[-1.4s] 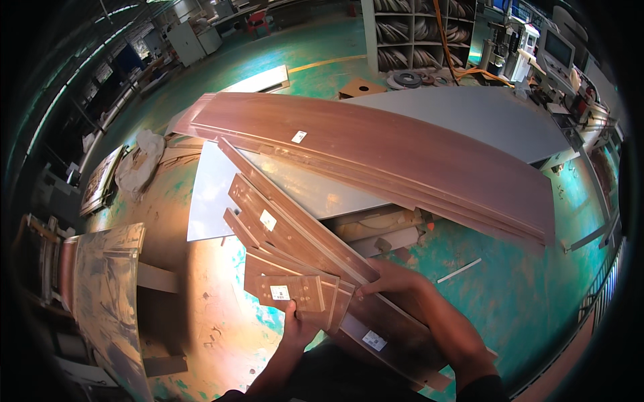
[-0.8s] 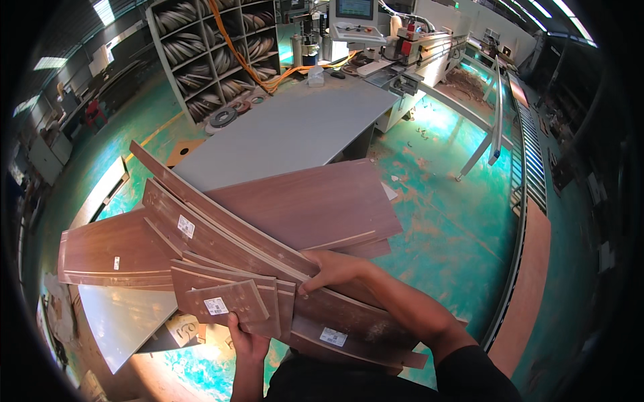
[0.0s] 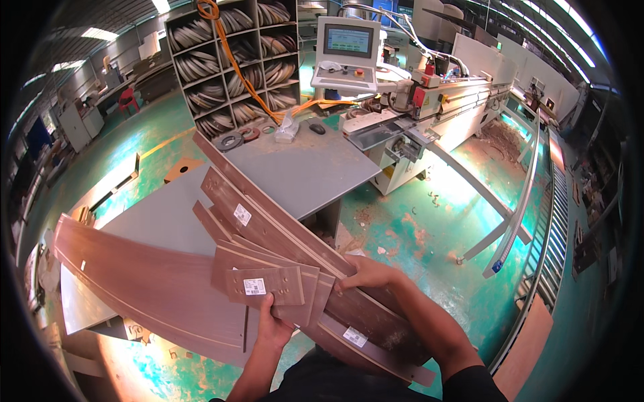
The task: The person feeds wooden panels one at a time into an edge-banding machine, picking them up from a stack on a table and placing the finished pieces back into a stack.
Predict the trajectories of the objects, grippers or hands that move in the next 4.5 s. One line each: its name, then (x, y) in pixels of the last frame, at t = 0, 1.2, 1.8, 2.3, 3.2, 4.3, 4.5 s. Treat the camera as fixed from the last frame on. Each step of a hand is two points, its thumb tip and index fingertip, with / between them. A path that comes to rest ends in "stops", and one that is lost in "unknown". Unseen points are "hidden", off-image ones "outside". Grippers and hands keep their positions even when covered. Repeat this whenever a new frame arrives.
small brown labelled panel: (265, 285) (261, 197) (261, 175) (384, 160) (402, 155) (391, 148) (390, 146)
wide brown rectangular panel: (260, 271) (244, 197) (244, 205) (244, 205) hidden hidden hidden
wide brown rectangular panel: (277, 261) (268, 181) (264, 188) (261, 194) stops
long brown labelled plank: (282, 246) (271, 175) (292, 191) stops
bundle of long brown boards: (317, 286) (301, 198) (303, 203) stops
left hand: (267, 296)/(283, 288) (267, 194)/(275, 220) (249, 213)/(253, 230) (274, 214)/(258, 223) (406, 160)/(403, 160) (393, 152)/(393, 158) (390, 154)/(395, 164)
right hand: (338, 290)/(331, 272) (308, 178)/(304, 168) (279, 184)/(267, 160) (404, 167)/(399, 161) (419, 143)/(420, 140) (401, 150)/(402, 159) (399, 147)/(399, 155)

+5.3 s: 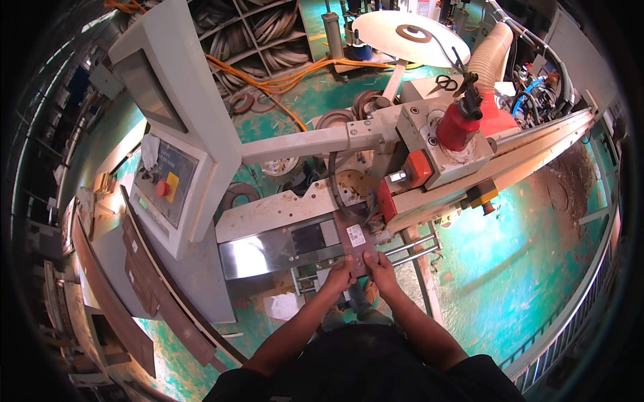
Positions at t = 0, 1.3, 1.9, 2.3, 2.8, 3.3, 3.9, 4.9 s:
wide brown rectangular panel: hidden (126, 302) (120, 295) (114, 328) (239, 311) (294, 280) (317, 268) (427, 247)
left hand: (351, 254)/(357, 268) (163, 302)/(156, 309) (141, 294)/(136, 303) (154, 346)/(170, 321) (243, 329)/(270, 322) (281, 276)/(292, 276) (307, 274)/(312, 279) (399, 257)/(388, 267)
right hand: (367, 253)/(370, 263) (428, 258)/(425, 256) (421, 300)/(422, 298) (294, 297)/(296, 293) (274, 296)/(281, 293) (310, 266)/(314, 266) (341, 270)/(339, 276) (455, 235)/(457, 236)

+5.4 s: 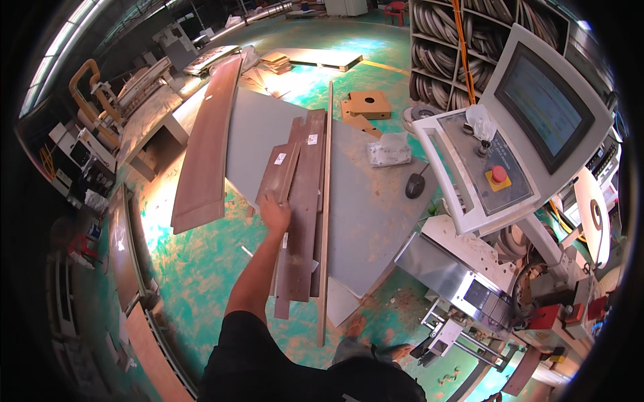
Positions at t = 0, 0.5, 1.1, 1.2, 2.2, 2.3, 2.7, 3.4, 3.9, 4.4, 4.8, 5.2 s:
wide brown rectangular panel: (278, 175) (279, 157) (349, 241) (394, 278) (472, 320) (480, 324) (495, 338) (507, 363) hidden hidden hidden hidden
long brown labelled plank: (304, 201) (304, 201) (304, 201) (304, 201) (304, 201) (304, 201) (304, 201) (304, 201) (305, 201) (296, 231) (299, 254) (370, 312)
left hand: (285, 200)/(274, 196) (272, 182)/(265, 180) (300, 263)/(309, 266) (336, 291)/(344, 294) (437, 313)/(425, 319) (443, 318)/(431, 323) (459, 336)/(446, 342) (485, 340)/(475, 340) (314, 256)/(291, 235) (304, 282)/(294, 262) (351, 345)/(319, 317) (341, 330)/(355, 312)
right hand: (496, 394)/(499, 396) outside (435, 329)/(429, 325) (428, 318)/(418, 313) (467, 327)/(455, 330) (471, 330)/(460, 334) (490, 345)/(480, 349) (522, 373)/(528, 373) (481, 360)/(489, 353) (376, 287)/(381, 275) (315, 263)/(331, 266) (412, 381)/(413, 382)

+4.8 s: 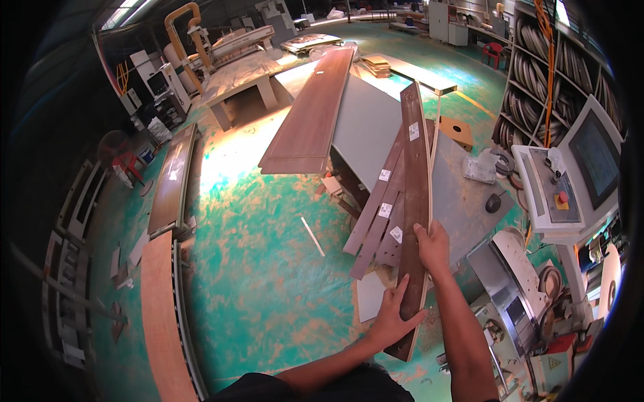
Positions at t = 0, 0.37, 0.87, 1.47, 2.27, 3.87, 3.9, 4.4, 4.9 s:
long brown labelled plank: (416, 211) (457, 273) (465, 375) (474, 361) (480, 369) hidden hidden hidden hidden
medium narrow brown plank: (421, 157) (421, 157) (421, 157) (421, 157) (421, 157) (418, 163) (418, 164) (412, 154) (439, 189)
left hand: (425, 312)/(408, 276) (433, 287)/(439, 279) (477, 347)/(473, 355) (491, 330)/(478, 340) (498, 346)/(481, 353) (412, 194)/(403, 182) (413, 194)/(404, 181) (405, 181)/(399, 177) (416, 259)/(417, 230)
right hand: (418, 227)/(427, 236) (462, 361)/(459, 366) outside (455, 388)/(446, 389) (460, 398)/(447, 399) (473, 372)/(476, 368) (469, 374)/(473, 370) (458, 369)/(460, 367) (459, 298)/(464, 294)

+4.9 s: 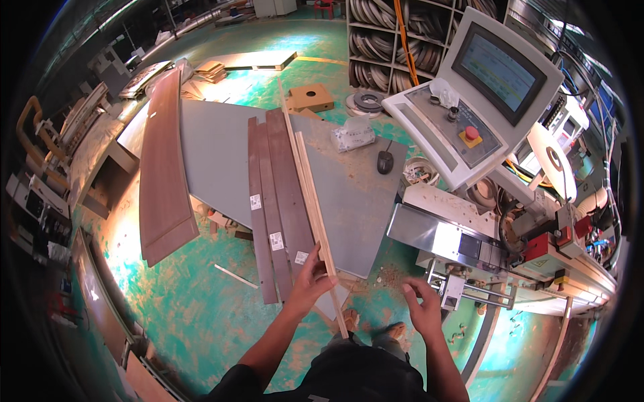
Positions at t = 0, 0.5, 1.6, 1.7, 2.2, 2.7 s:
medium narrow brown plank: (316, 206) (428, 284) (492, 280) (496, 282) (512, 299) (536, 307)
left hand: (336, 279)/(319, 247) (400, 305)/(389, 288) (464, 281)/(453, 292) (468, 284)/(457, 295) (500, 285)/(490, 300) (458, 331)/(451, 339)
right hand: (405, 289)/(407, 279) (429, 276)/(427, 278) (484, 279)/(476, 290) (489, 281)/(481, 291) (511, 284)/(504, 291) (476, 301)/(476, 298)

